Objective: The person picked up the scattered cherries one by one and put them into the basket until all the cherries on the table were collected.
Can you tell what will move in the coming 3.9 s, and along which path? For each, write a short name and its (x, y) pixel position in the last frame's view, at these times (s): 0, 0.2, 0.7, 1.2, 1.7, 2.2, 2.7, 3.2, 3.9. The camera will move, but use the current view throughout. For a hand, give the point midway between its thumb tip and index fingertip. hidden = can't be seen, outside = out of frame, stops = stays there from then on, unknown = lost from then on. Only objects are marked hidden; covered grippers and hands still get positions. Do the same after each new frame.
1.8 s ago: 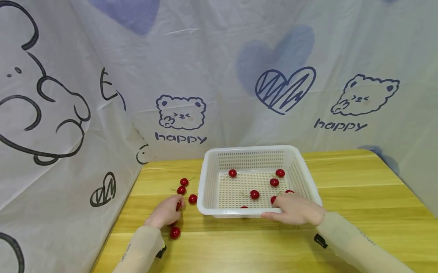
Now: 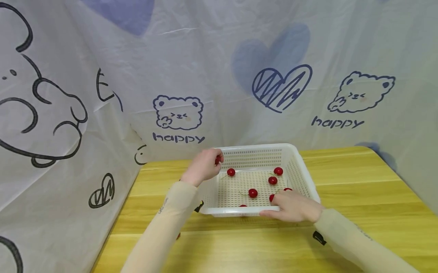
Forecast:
red cherry: (217, 159) (228, 159) (246, 162) (239, 180) (231, 198) stops
left hand: (218, 163) (226, 163) (242, 168) (245, 177) (245, 171) (234, 166) (213, 166) (192, 177) (185, 200)

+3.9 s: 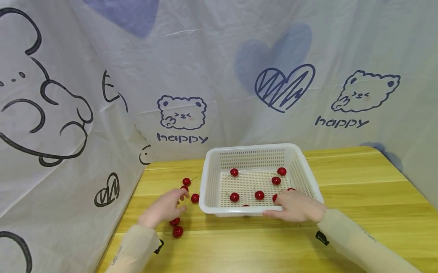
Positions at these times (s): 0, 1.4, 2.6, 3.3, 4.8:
red cherry: (178, 231) (178, 231) (178, 231) hidden (184, 221)
left hand: (189, 199) (204, 220) (204, 219) (188, 224) (185, 224)

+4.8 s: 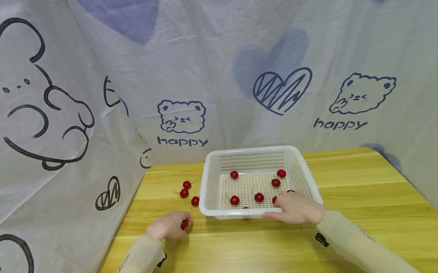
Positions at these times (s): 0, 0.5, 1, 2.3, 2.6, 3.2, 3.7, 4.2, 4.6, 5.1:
red cherry: (185, 224) (186, 211) (188, 199) (210, 182) (216, 183) (227, 179) (236, 167) (242, 164) (246, 175) (260, 185)
left hand: (185, 227) (190, 213) (193, 202) (213, 185) (218, 185) (227, 183) (235, 172) (241, 170) (245, 174) (244, 173)

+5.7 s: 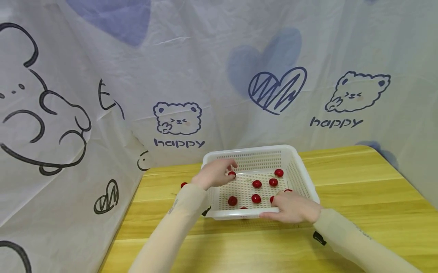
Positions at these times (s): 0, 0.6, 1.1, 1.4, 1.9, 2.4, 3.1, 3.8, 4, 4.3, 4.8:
left hand: (234, 171) (219, 172) (201, 176) (191, 179) (186, 193) (191, 202) (196, 203) (198, 203) stops

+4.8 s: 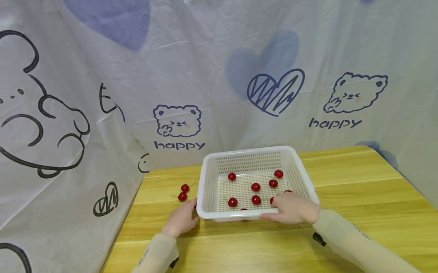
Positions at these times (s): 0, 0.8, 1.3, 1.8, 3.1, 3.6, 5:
white plastic basket: (257, 184) (257, 183) (256, 183) hidden (267, 183) (274, 184) (288, 184)
red cherry: hidden hidden hidden hidden (192, 199) (197, 183) (254, 177)
left hand: (200, 206) (204, 202) (205, 203) (206, 205) (196, 195) (202, 181) (253, 175)

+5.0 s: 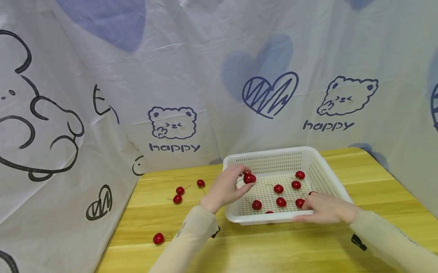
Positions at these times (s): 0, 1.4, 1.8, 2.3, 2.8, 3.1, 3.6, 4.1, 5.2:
red cherry: (248, 178) (276, 195) stops
left hand: (248, 177) (257, 185) (252, 180) (233, 163) (207, 159) (194, 163) (186, 174) (188, 183) (189, 192)

